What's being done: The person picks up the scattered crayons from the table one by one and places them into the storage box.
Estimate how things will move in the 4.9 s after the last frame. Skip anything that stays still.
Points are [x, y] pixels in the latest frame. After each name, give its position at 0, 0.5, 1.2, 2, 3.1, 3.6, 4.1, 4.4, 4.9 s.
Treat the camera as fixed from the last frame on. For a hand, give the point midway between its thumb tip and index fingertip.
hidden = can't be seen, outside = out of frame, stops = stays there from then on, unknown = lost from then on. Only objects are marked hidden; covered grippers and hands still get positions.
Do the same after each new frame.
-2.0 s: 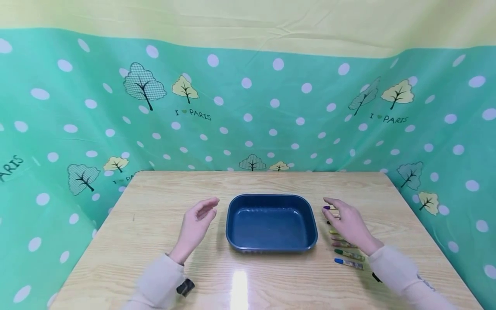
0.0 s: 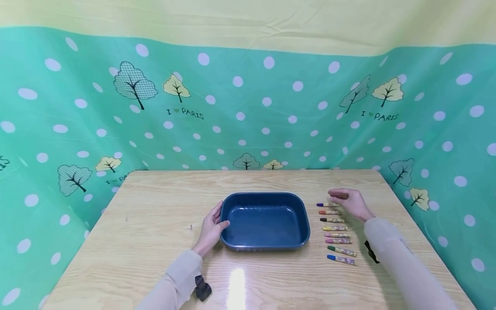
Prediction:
purple crayon: [328, 205] [326, 204] [325, 203] [315, 189] [278, 201] [271, 202] [269, 208] stops
right hand: [329, 196] [325, 202] [324, 204] [312, 190] [275, 202] [266, 202] [265, 209] stops

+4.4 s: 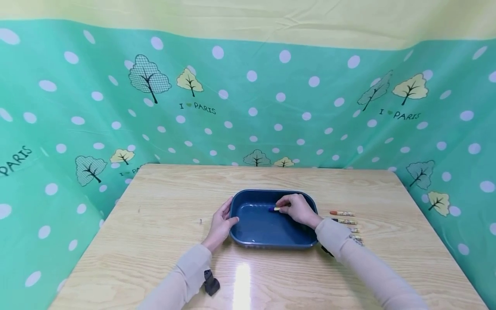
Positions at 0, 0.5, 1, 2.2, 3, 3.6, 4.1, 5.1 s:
orange crayon: [342, 213] [342, 213] [342, 213] [342, 213] [342, 213] [342, 214] [345, 209] [319, 191]
right hand: [275, 210] [275, 209] [275, 204] [309, 191] [345, 207] [341, 214] [344, 209] [316, 191]

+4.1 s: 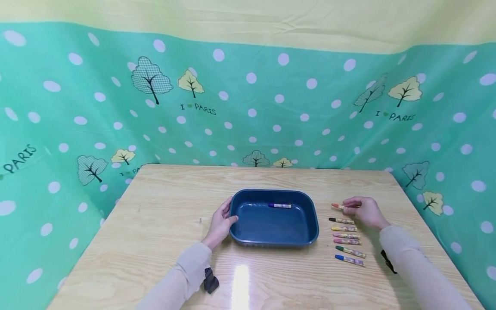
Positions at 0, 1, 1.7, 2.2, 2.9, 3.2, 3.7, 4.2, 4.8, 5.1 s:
orange crayon: [342, 208] [316, 190] [285, 199] [279, 203] [279, 206] [278, 207] stops
right hand: [341, 208] [314, 190] [283, 200] [278, 203] [277, 206] [277, 207] [277, 204] [276, 202] [277, 194] [284, 197]

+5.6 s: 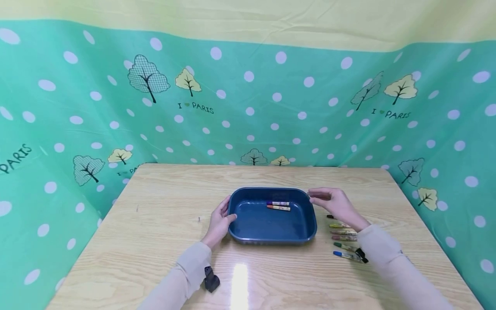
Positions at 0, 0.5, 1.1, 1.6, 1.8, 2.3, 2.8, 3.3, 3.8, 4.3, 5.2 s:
black crayon: [333, 217] [333, 217] [333, 217] [337, 216] [337, 216] [338, 212] [323, 195] [295, 198] [281, 203] [278, 208] [278, 212]
right hand: [308, 196] [327, 200] [338, 212] [336, 217] [336, 217] [337, 215] [322, 196] [294, 199] [277, 204] stops

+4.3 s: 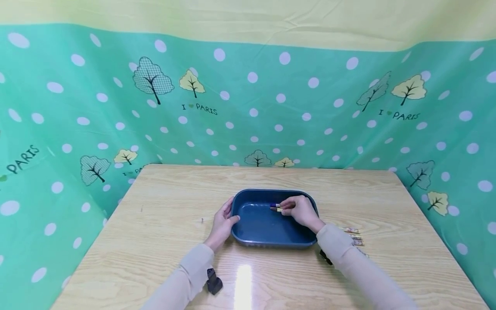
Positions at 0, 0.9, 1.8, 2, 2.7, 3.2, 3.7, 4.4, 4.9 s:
yellow crayon: [350, 230] [350, 230] [350, 230] [350, 230] [350, 230] [344, 229] [344, 228] [331, 204] [302, 204]
right hand: [278, 211] [277, 208] [287, 199] [301, 200] [343, 214] [344, 227] [343, 227] [330, 205] [300, 204]

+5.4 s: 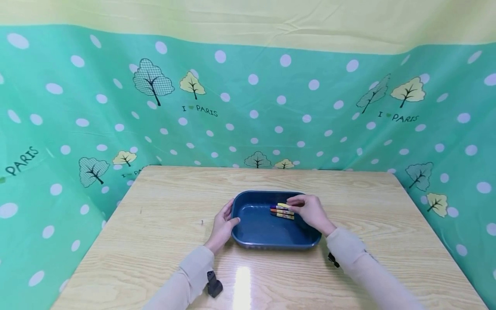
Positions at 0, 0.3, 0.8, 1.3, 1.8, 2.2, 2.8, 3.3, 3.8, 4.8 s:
yellow crayon: [289, 206] [282, 210] [282, 215] [283, 225] stops
right hand: [286, 207] [279, 211] [279, 216] [279, 213] [277, 211] [282, 208] [320, 208] [341, 222] [347, 235] [347, 236]

